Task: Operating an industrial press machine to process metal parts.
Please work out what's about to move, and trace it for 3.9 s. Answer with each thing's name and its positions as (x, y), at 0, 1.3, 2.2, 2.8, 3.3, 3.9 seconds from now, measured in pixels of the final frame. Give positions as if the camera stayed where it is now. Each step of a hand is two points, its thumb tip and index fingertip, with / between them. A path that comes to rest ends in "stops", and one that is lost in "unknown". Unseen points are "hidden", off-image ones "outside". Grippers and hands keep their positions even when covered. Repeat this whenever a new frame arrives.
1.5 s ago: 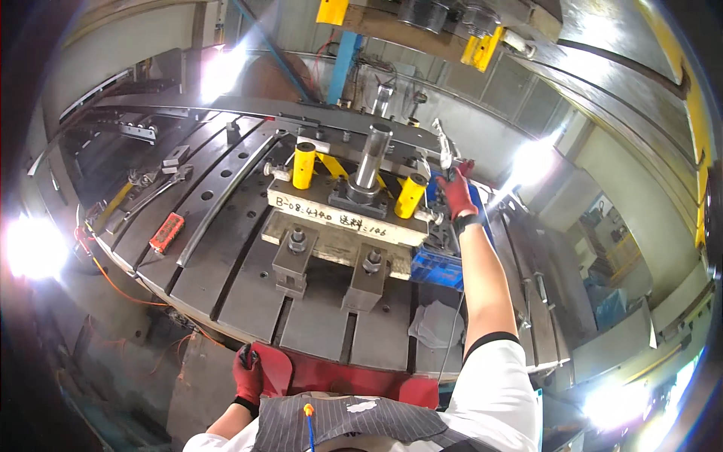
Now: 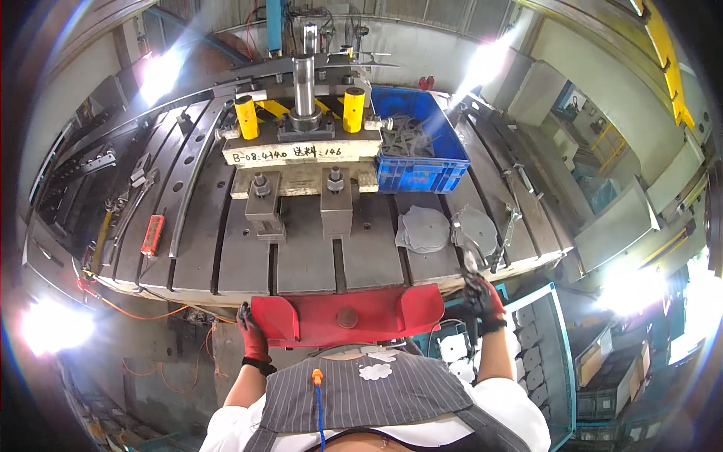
metal gripping pliers: (467, 255) hidden (484, 309) (417, 145) (361, 70) (448, 145)
stamped metal disc: hidden hidden hidden (338, 60) (338, 60) (407, 110)
left hand: (248, 313)/(247, 305) (281, 325)/(279, 309) (241, 316)/(241, 310) (256, 310)/(250, 301) stops
right hand: (479, 280)/(471, 281) (434, 322)/(432, 321) (469, 323)/(467, 325) (418, 179)/(421, 165) (366, 88)/(371, 77) (451, 181)/(453, 168)

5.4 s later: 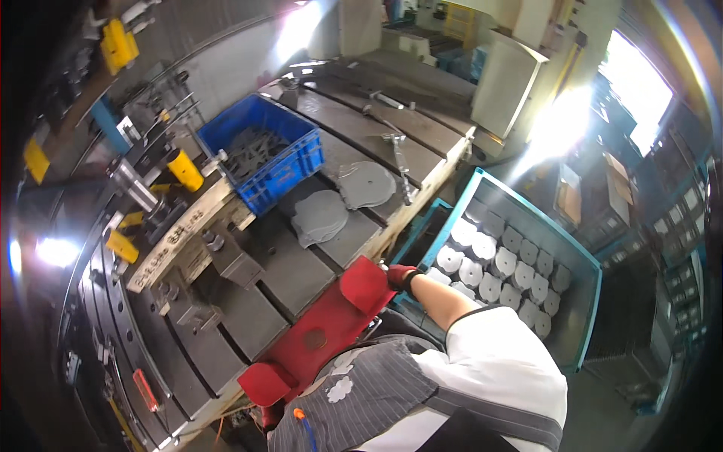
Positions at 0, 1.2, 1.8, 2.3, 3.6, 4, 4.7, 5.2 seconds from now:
metal gripping pliers: hidden (428, 247) (209, 141) (172, 124) (382, 223) hidden hidden hidden
stamped metal disc: hidden hidden (144, 138) (149, 132) (317, 218) stops
left hand: (286, 400)/(279, 386) (253, 392)/(252, 387) (253, 384)/(245, 381) (254, 381)/(245, 380) (253, 398)/(246, 391) (277, 382)/(268, 376) stops
right hand: (392, 287)/(392, 285) (422, 268)/(419, 264) (230, 164)/(229, 149) (183, 137)/(188, 125) (411, 239)/(402, 243) (405, 280)/(403, 279) stops

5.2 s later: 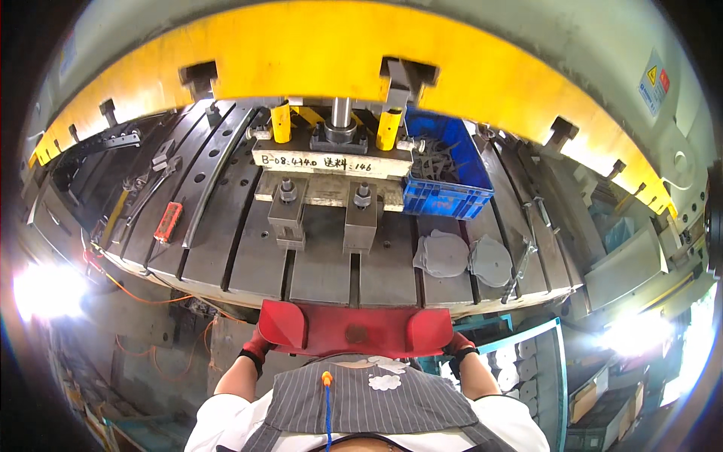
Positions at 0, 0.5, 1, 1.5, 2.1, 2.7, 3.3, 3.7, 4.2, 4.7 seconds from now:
metal gripping pliers: hidden (503, 333) (440, 144) (387, 79) (461, 136) (466, 279) hidden hidden hidden (462, 333)
stamped metal disc: hidden hidden (367, 70) (367, 70) (429, 100) (441, 255) stops
left hand: (284, 326)/(282, 316) (260, 317)/(259, 311) (264, 317)/(261, 310) (265, 326)/(260, 319) (264, 320)/(262, 314) (262, 315)/(261, 308) unknown
right hand: (437, 346)/(436, 345) (487, 341)/(482, 341) (437, 181)/(441, 165) (382, 93)/(391, 93) (462, 173)/(469, 160) (475, 304)/(467, 299) (441, 347)/(439, 343) (434, 344)/(432, 341) (434, 343)/(433, 341) (453, 344)/(448, 348)

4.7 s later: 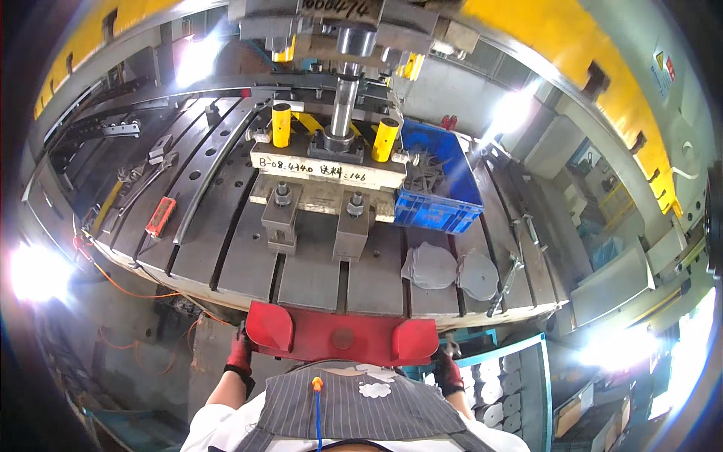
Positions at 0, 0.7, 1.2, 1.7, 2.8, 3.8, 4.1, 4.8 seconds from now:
metal gripping pliers: (451, 346) (436, 155) (406, 107) (438, 118) (469, 356) hidden hidden (499, 342)
stamped metal disc: hidden (386, 89) (386, 89) (416, 81) (431, 266) stops
left hand: (248, 325)/(251, 321) (255, 317)/(256, 311) (256, 317)/(255, 312) (254, 321)/(255, 316) (251, 329)/(250, 318) (270, 336)/(264, 320) (270, 333)/(264, 319) (252, 316)/(251, 309)
right hand: (441, 357)/(435, 360) (435, 187)/(438, 177) (403, 126)/(411, 123) (428, 148)/(435, 141) (463, 375)/(460, 375) (422, 352)/(422, 352) (423, 355)/(422, 354) (474, 353)/(475, 348)

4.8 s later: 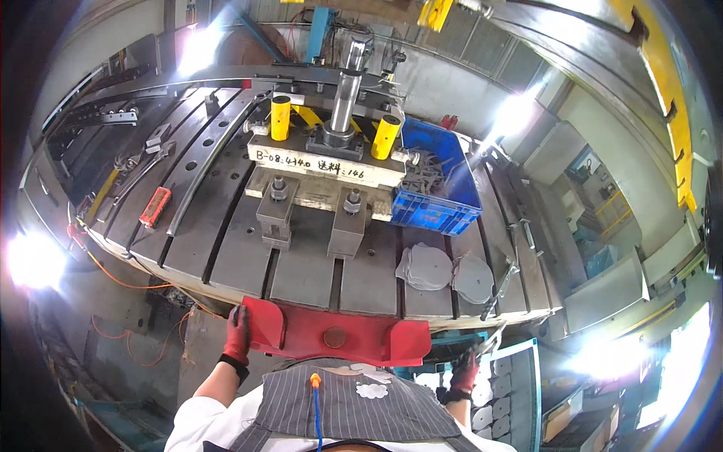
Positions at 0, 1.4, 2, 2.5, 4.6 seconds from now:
metal gripping pliers: (490, 344) (428, 95) (449, 288) (460, 355) (495, 299)
stamped metal disc: hidden (413, 64) (426, 265) stops
left hand: (241, 314)/(241, 306) (245, 315)/(245, 311) (246, 308)/(248, 305) (233, 330)/(232, 323) (240, 310)/(242, 309)
right hand: (465, 355)/(467, 350) (416, 124)/(422, 120) (446, 316)/(450, 310) (463, 368)/(452, 368) (470, 327)/(476, 318)

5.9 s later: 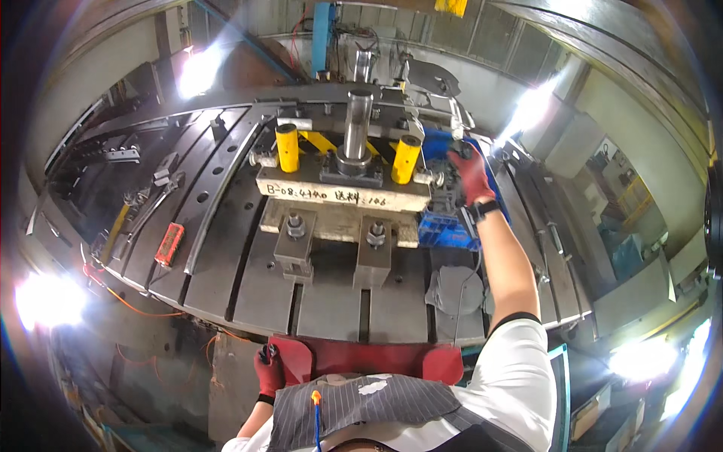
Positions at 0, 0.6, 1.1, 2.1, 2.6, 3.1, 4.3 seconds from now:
metal gripping pliers: (456, 118) (480, 312) (475, 377) hidden hidden (530, 291) (426, 104)
stamped metal disc: (433, 78) (456, 286) stops
stamped metal disc: hidden hidden hidden hidden hidden (369, 74) (401, 77)
left hand: (273, 349)/(274, 355) (270, 346)/(271, 345) (277, 362)/(277, 356) (289, 356)/(287, 344) unknown
right hand: (447, 155)/(450, 146) (480, 342)/(478, 337) (477, 397)/(475, 387) (446, 370)/(445, 365) (447, 373)/(446, 368) (506, 323)/(510, 311) (423, 131)/(428, 120)

